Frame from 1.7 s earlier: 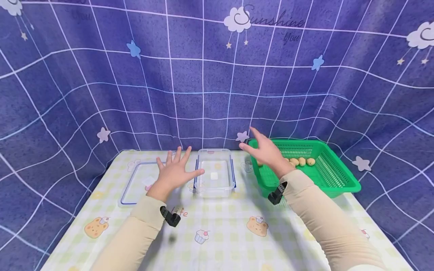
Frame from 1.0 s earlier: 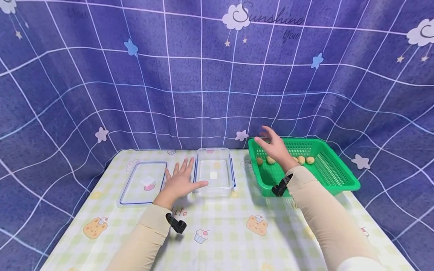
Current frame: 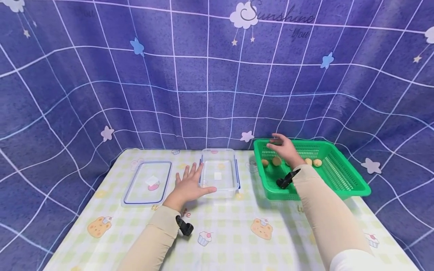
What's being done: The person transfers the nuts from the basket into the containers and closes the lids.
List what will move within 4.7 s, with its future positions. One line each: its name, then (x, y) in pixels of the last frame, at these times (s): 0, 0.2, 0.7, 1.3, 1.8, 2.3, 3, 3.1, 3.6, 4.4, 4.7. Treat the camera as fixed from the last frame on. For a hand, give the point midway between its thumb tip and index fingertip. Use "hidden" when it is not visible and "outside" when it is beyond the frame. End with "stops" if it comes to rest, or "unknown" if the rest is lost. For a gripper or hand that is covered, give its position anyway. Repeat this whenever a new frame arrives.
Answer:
small round tan nut: (265, 163) (265, 163) (265, 163) (265, 163) (265, 161) (264, 162) (264, 160) (264, 159) (264, 151) (256, 138) (247, 138)
right hand: (265, 139) (264, 141) (261, 150) (259, 154) (259, 160) (259, 162) (258, 162) (258, 161) (260, 153) (251, 139) (241, 139)

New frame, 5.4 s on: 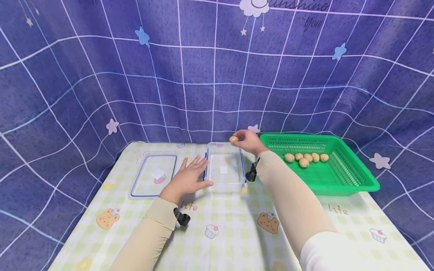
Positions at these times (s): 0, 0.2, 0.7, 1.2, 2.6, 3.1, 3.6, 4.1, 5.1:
small round tan nut: (233, 139) (228, 141) (221, 146) (217, 149) (216, 156) stops
right hand: (228, 141) (222, 142) (214, 147) (211, 150) (217, 140) (237, 133) (257, 132) (274, 134) (286, 140)

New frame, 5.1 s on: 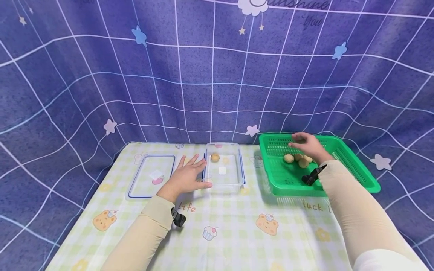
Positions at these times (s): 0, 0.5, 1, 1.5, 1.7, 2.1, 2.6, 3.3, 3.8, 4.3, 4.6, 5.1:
small round tan nut: (289, 158) (289, 158) (288, 159) (288, 158) (288, 158) (288, 157) (287, 150) (284, 141) (277, 137) (268, 134) (263, 134) (250, 136)
right hand: (286, 140) (284, 147) (284, 152) (283, 156) (283, 157) (283, 157) (282, 149) (278, 141) (272, 137) (263, 135) (257, 134) (244, 136)

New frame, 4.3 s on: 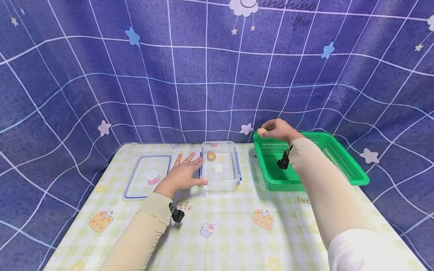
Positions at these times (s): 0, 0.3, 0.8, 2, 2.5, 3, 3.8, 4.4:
small round tan nut: (261, 132) (256, 132) (244, 134) (226, 144) (223, 146) (221, 148) (219, 156) (219, 156)
right hand: (257, 133) (251, 132) (238, 134) (221, 144) (218, 147) (217, 148) (232, 134) (261, 130)

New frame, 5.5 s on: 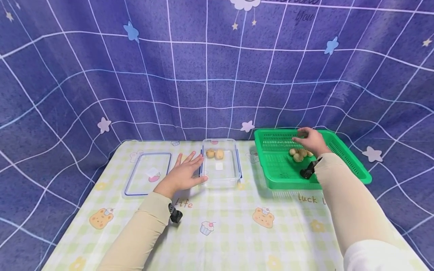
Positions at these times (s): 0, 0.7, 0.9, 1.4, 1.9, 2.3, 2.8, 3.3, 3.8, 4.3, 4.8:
small round tan nut: (293, 152) (293, 152) (293, 152) (292, 152) (290, 146) (288, 141) (283, 136) (272, 134) (260, 134) (248, 135) (237, 139)
right hand: (290, 134) (288, 144) (288, 147) (287, 151) (285, 146) (283, 140) (278, 135) (266, 133) (255, 133) (242, 135) (231, 139)

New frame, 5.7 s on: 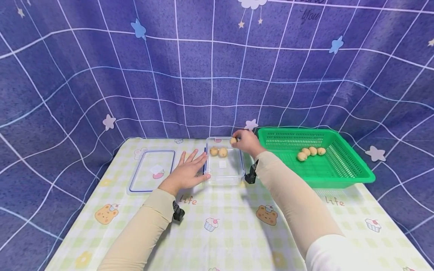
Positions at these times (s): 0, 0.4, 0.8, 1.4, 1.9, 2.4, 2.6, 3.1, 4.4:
small round tan nut: (233, 141) (233, 153) stops
right hand: (228, 141) (228, 139) (235, 133) (264, 130) (286, 139) (296, 146) (297, 149) (296, 153) (295, 161)

